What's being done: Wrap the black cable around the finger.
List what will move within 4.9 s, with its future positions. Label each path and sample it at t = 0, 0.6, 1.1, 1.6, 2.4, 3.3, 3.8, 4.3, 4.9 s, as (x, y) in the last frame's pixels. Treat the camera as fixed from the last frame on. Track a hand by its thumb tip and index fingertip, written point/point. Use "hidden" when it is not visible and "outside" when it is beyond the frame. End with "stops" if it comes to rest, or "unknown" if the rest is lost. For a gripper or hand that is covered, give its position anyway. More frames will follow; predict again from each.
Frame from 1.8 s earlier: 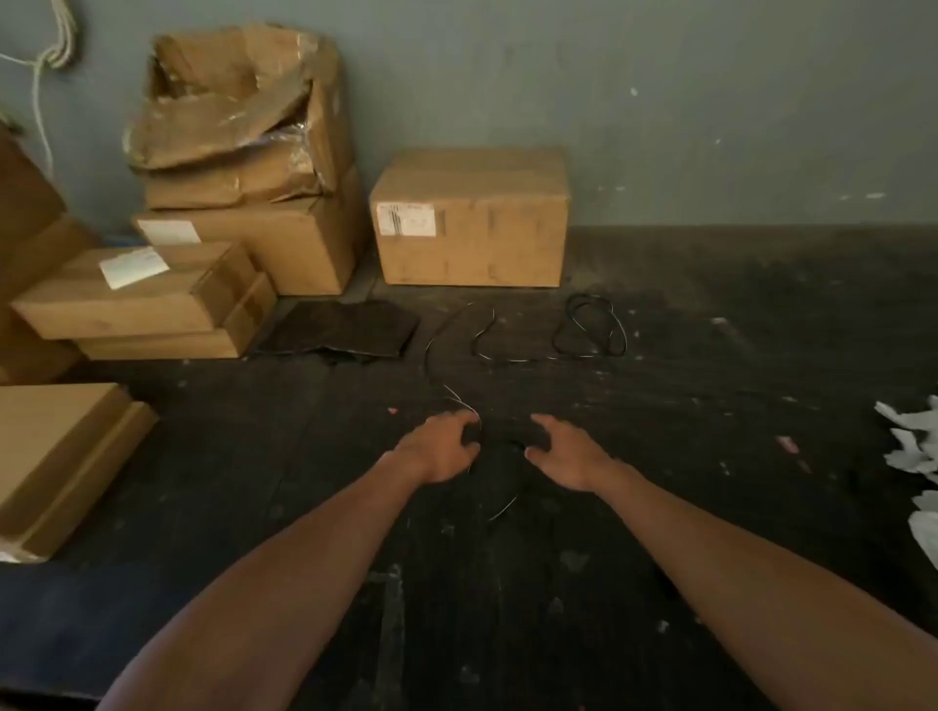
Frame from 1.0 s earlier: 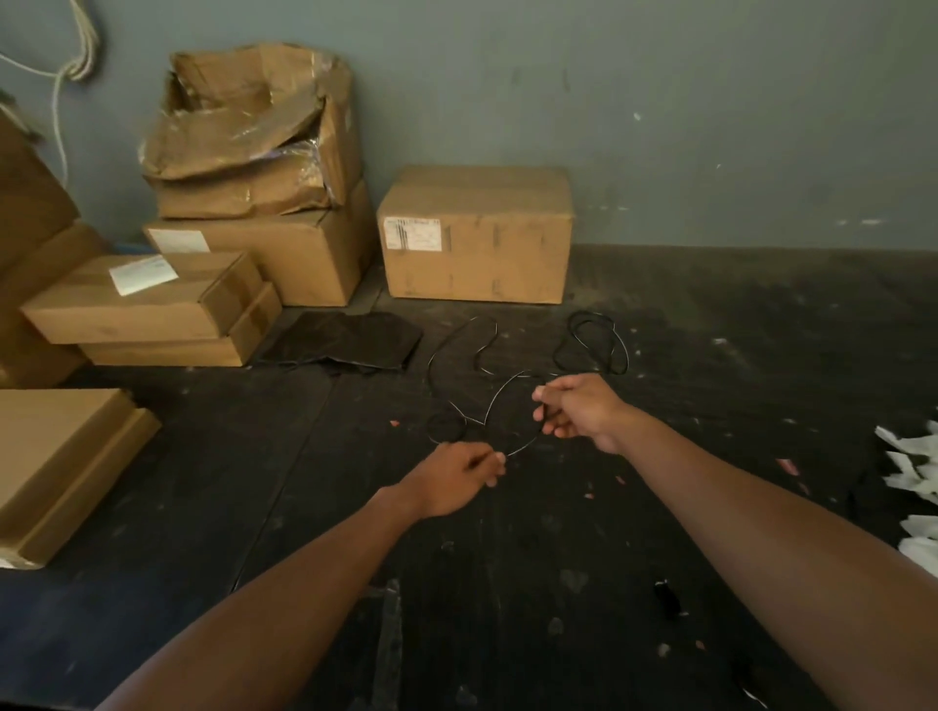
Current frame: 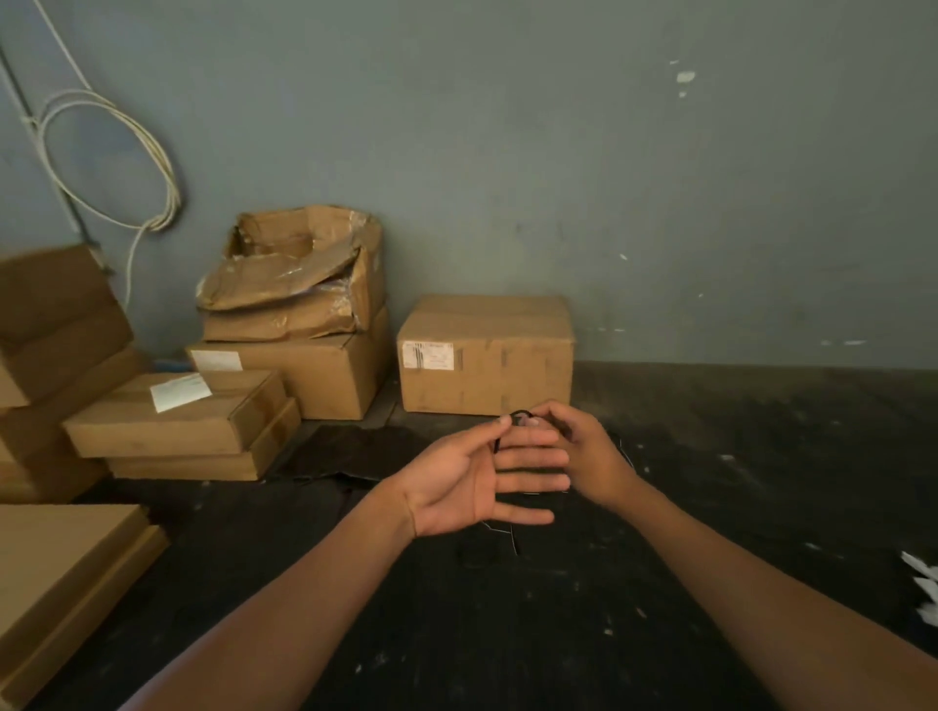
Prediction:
black cable: (513, 422) (495, 421) (458, 430) (499, 443) (417, 379) (478, 462) (442, 359) (407, 381) (452, 426)
left hand: (518, 424)/(560, 441) (464, 304)/(499, 299) (435, 342)/(462, 345) (507, 442)/(555, 458) (400, 281)/(437, 273) (503, 434)/(567, 445) (437, 277)/(491, 261) (405, 318)/(442, 312) (477, 374)/(534, 382)
right hand: (533, 424)/(524, 430) (501, 472)/(486, 469) (476, 442)/(469, 451) (517, 365)/(524, 363) (456, 483)/(437, 494) (505, 344)/(514, 352) (454, 449)/(436, 462) (468, 391)/(462, 408) (495, 332)/(493, 342)

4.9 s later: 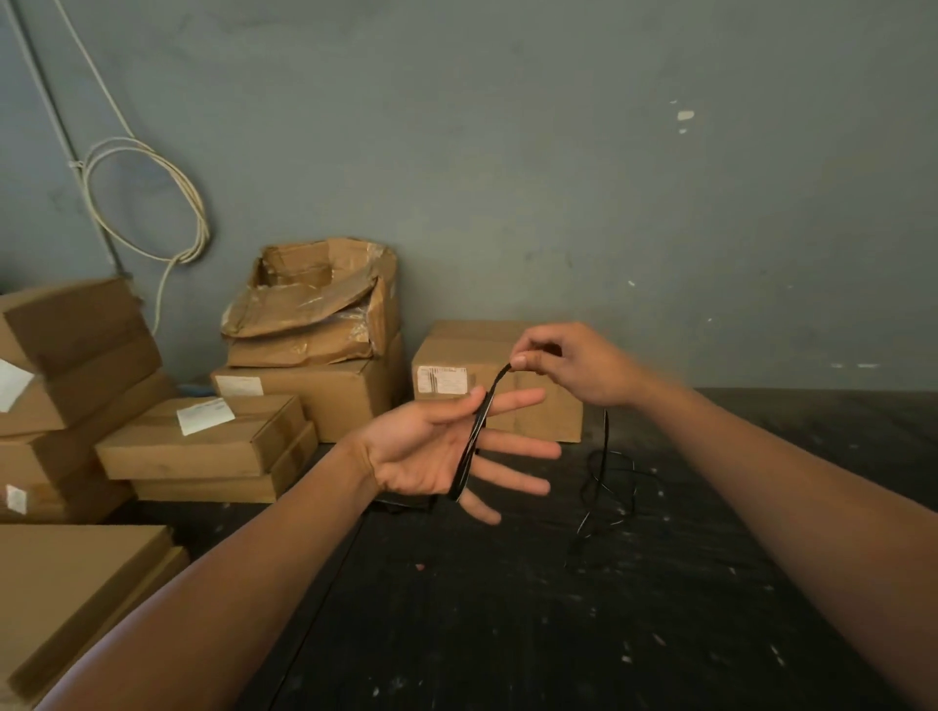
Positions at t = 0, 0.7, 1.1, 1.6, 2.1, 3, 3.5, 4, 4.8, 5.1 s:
black cable: (471, 447) (441, 362) (447, 405) (481, 452) (485, 430) (438, 389) (500, 479) (507, 424) (476, 385) (503, 431)
left hand: (495, 398)/(548, 405) (438, 302)/(477, 292) (457, 359)/(491, 358) (506, 409)/(557, 412) (502, 379)/(559, 384) (416, 316)/(477, 343) (509, 409)/(561, 462) (498, 330)/(589, 391) (468, 338)/(508, 338) (506, 382)/(545, 391)
right hand: (511, 359)/(508, 368) (439, 486)/(420, 484) (480, 405)/(476, 425) (515, 354)/(512, 366) (518, 421)/(498, 431) (483, 456)/(472, 469) (536, 400)/(540, 398) (523, 457)/(504, 470) (505, 464)/(502, 474) (535, 364)/(535, 362)

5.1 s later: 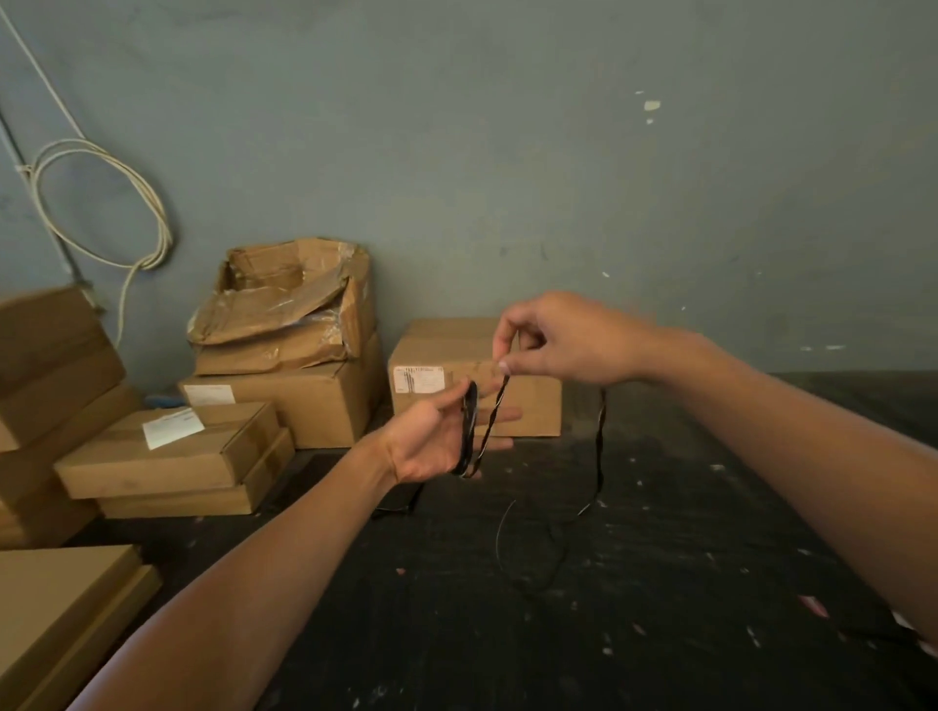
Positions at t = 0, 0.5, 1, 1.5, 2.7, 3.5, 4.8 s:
black cable: (469, 432) (497, 434) (445, 364) (455, 387) (509, 446) (462, 384) (482, 405)
left hand: (473, 382)/(513, 389) (514, 379)/(575, 382) (439, 313)/(480, 309) (447, 338)/(488, 336) (529, 395)/(582, 411) (465, 336)/(513, 338) (499, 355)/(559, 361)
right hand: (496, 364)/(496, 362) (533, 359)/(535, 367) (470, 462)/(451, 476) (481, 466)/(466, 462) (522, 357)/(530, 349) (449, 514)/(428, 510) (514, 396)/(500, 404)

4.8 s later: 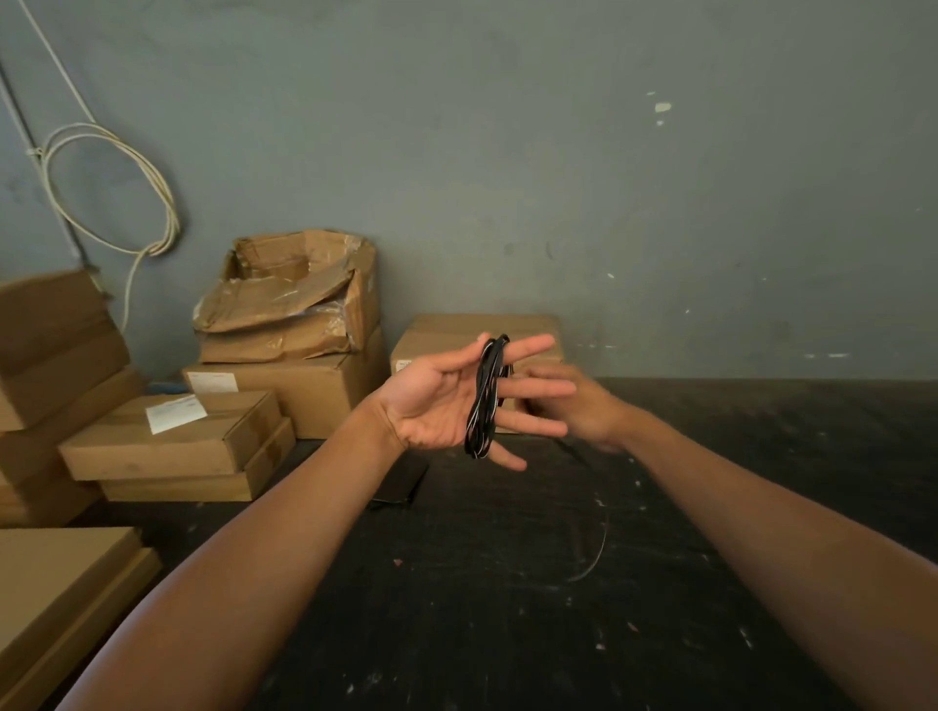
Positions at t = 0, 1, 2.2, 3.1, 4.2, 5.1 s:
black cable: (485, 397) (460, 359) (504, 429) (453, 393) (495, 451) (472, 386)
left hand: (504, 348)/(563, 356) (454, 312)/(498, 309) (522, 383)/(577, 395) (450, 341)/(492, 343) (519, 405)/(567, 438) (473, 338)/(523, 339)
right hand: (516, 390)/(502, 398) (460, 464)/(440, 483) (550, 392)/(545, 408) (467, 486)/(456, 486) (539, 356)/(531, 372) (464, 486)/(446, 505)

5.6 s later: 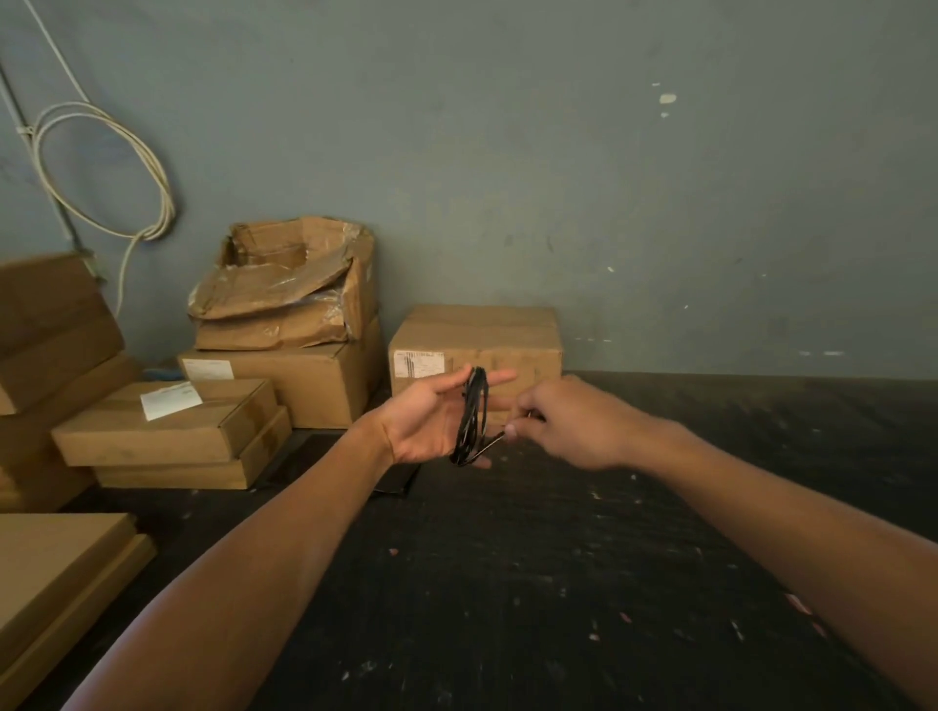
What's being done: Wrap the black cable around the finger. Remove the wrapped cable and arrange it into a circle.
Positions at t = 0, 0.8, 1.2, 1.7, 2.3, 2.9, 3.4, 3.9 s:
black cable: (471, 418) (500, 426) (504, 426) (523, 432) (545, 442) (556, 476) (583, 617) (584, 673)
left hand: (478, 368)/(520, 383) (505, 378)/(493, 417) (495, 367)/(508, 415) (501, 375)/(523, 399) (517, 403)/(532, 399) (534, 440)/(537, 439) (560, 566)/(580, 573) (562, 617)/(578, 619)
right hand: (502, 427)/(508, 445) (529, 381)/(511, 374) (521, 395)/(508, 365) (522, 404)/(525, 387) (539, 416)/(541, 401) (563, 456)/(563, 442) (654, 641)/(657, 630) outside

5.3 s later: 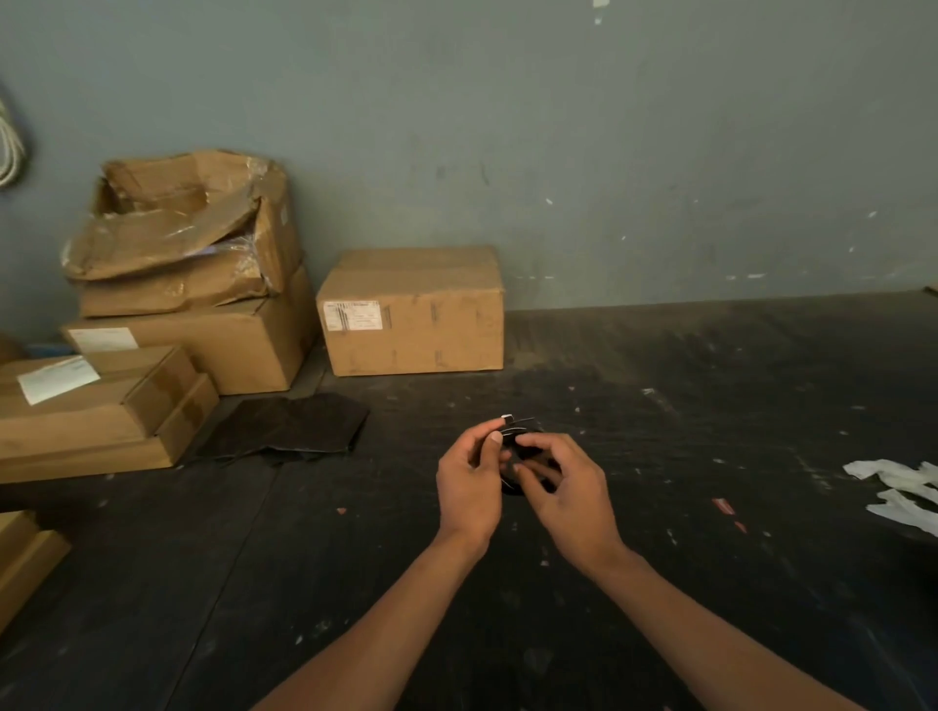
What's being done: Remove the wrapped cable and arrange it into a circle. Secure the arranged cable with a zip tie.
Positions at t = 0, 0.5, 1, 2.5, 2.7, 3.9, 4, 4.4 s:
black cable: (523, 459) (528, 473) (530, 490) (540, 450) (544, 461) (557, 556) (555, 547) (521, 505)
black zip tie: (513, 430) (520, 434) (529, 442) (588, 437) (591, 461) (568, 593) (565, 575) (533, 529)
black zip tie: outside outside outside outside outside (605, 536) (577, 511) (519, 477)
left hand: (493, 438)/(504, 416) (506, 448)/(516, 420) (509, 464)/(520, 445) (518, 450)/(533, 442) (517, 448)/(538, 451) (543, 519)/(567, 530) (560, 517)/(571, 531) (515, 477)/(524, 499)
right hand: (517, 470)/(516, 438) (534, 447)/(528, 432) (532, 451)/(529, 442) (581, 440)/(581, 431) (583, 464)/(582, 457) (601, 528)/(608, 519) (580, 503)/(584, 498) (532, 483)/(529, 475)

